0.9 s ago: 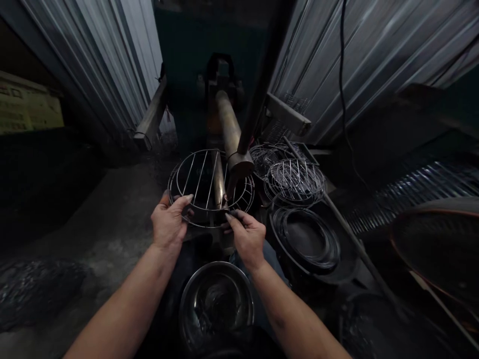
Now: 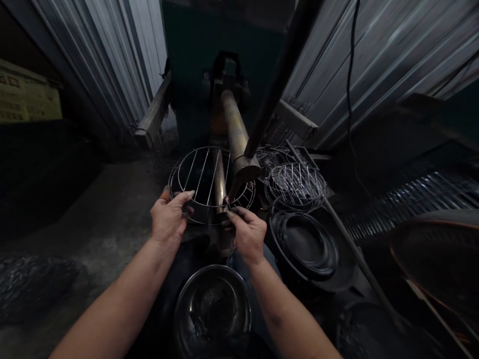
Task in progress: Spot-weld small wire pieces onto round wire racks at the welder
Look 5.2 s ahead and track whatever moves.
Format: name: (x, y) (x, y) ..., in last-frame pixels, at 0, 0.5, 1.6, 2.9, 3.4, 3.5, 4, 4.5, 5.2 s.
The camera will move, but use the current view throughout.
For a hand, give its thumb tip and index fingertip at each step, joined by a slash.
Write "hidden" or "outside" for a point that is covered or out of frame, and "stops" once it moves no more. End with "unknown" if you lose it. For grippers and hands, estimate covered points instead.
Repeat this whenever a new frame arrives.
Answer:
round wire rack: (212, 184) (213, 186) (211, 187) (219, 185) (223, 185) (223, 184) (214, 196) (216, 191) (216, 186)
small wire piece: hidden hidden hidden hidden hidden hidden (235, 262) (224, 217) (225, 214)
left hand: (194, 192)/(181, 191) (196, 190)/(180, 193) (195, 191)/(180, 188) (200, 186)/(183, 182) unknown
right hand: (229, 210)/(228, 211) (229, 208)/(229, 210) (222, 218)/(220, 217) (227, 215)/(224, 211) (218, 265)/(210, 266) (212, 313)/(208, 310) (230, 271)/(226, 267) (227, 220)/(222, 217) (228, 217)/(225, 214)

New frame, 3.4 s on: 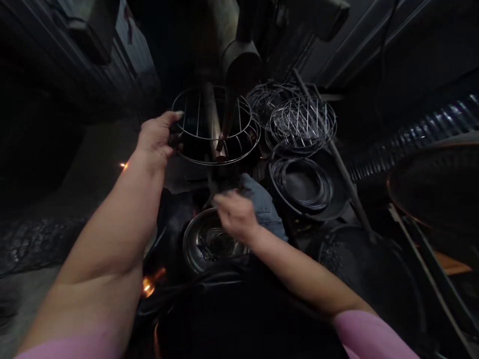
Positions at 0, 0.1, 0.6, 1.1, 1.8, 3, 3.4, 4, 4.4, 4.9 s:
round wire rack: (213, 124) (213, 124) (202, 135) (203, 126) (203, 121) (207, 120) (210, 123) (199, 130) (204, 134) (205, 133)
small wire piece: hidden hidden (231, 201) (216, 158) (218, 155) (221, 150) hidden hidden hidden hidden
small wire piece: hidden hidden hidden hidden hidden hidden hidden (235, 200) (270, 227) (259, 205)
right hand: (216, 206)/(208, 207) (215, 243)/(211, 241) (227, 208)/(223, 206) (220, 160)/(214, 157) (221, 157)/(217, 156) (224, 153)/(220, 152) unknown

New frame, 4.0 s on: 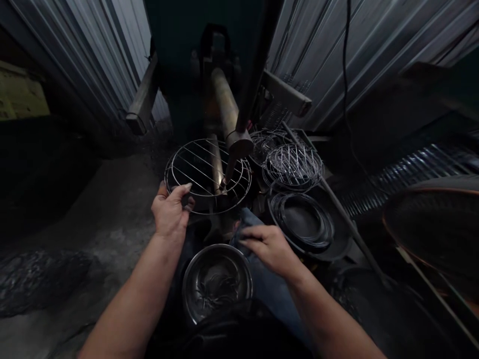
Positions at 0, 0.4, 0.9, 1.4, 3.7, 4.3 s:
small wire piece: (238, 236) (274, 267) (261, 241) (223, 194) hidden hidden
right hand: (244, 237)/(237, 241) (281, 274)/(271, 263) (269, 249)/(259, 251) (227, 197)/(222, 193) (217, 296)/(215, 290) (241, 269)/(237, 266)

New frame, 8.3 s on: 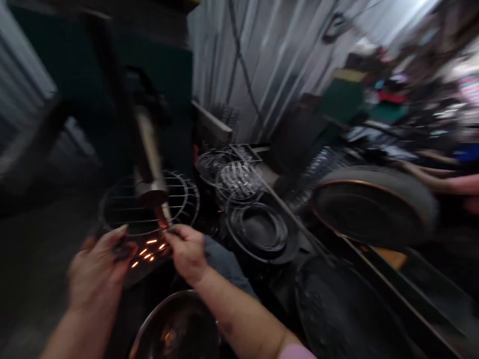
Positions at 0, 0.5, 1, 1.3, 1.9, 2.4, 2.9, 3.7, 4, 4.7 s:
round wire rack: (150, 205) (148, 212) (146, 219) (147, 220) (146, 219) (149, 214) (149, 213) (151, 216) (145, 222) (142, 220)
small wire piece: hidden hidden (175, 314) (169, 243) (166, 242) (168, 238) (167, 236) (171, 238) hidden hidden
right hand: (160, 234)/(157, 236) (210, 267)/(209, 255) (179, 314)/(172, 326) (173, 245)/(166, 244) (167, 245)/(167, 242) (170, 241)/(168, 239) (169, 236)/(166, 236) (174, 243)/(172, 240) (162, 259)/(160, 247) (157, 248)/(161, 246)

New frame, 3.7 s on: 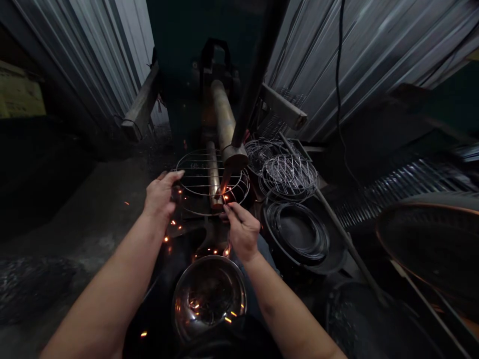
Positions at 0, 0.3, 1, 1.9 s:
left hand: (184, 172)/(174, 172) (180, 180)/(167, 177) (187, 188)/(174, 185) (193, 182)/(177, 180)
right hand: (227, 208)/(224, 207) (220, 216)/(218, 207) (216, 207)/(216, 207) (221, 202)/(219, 201)

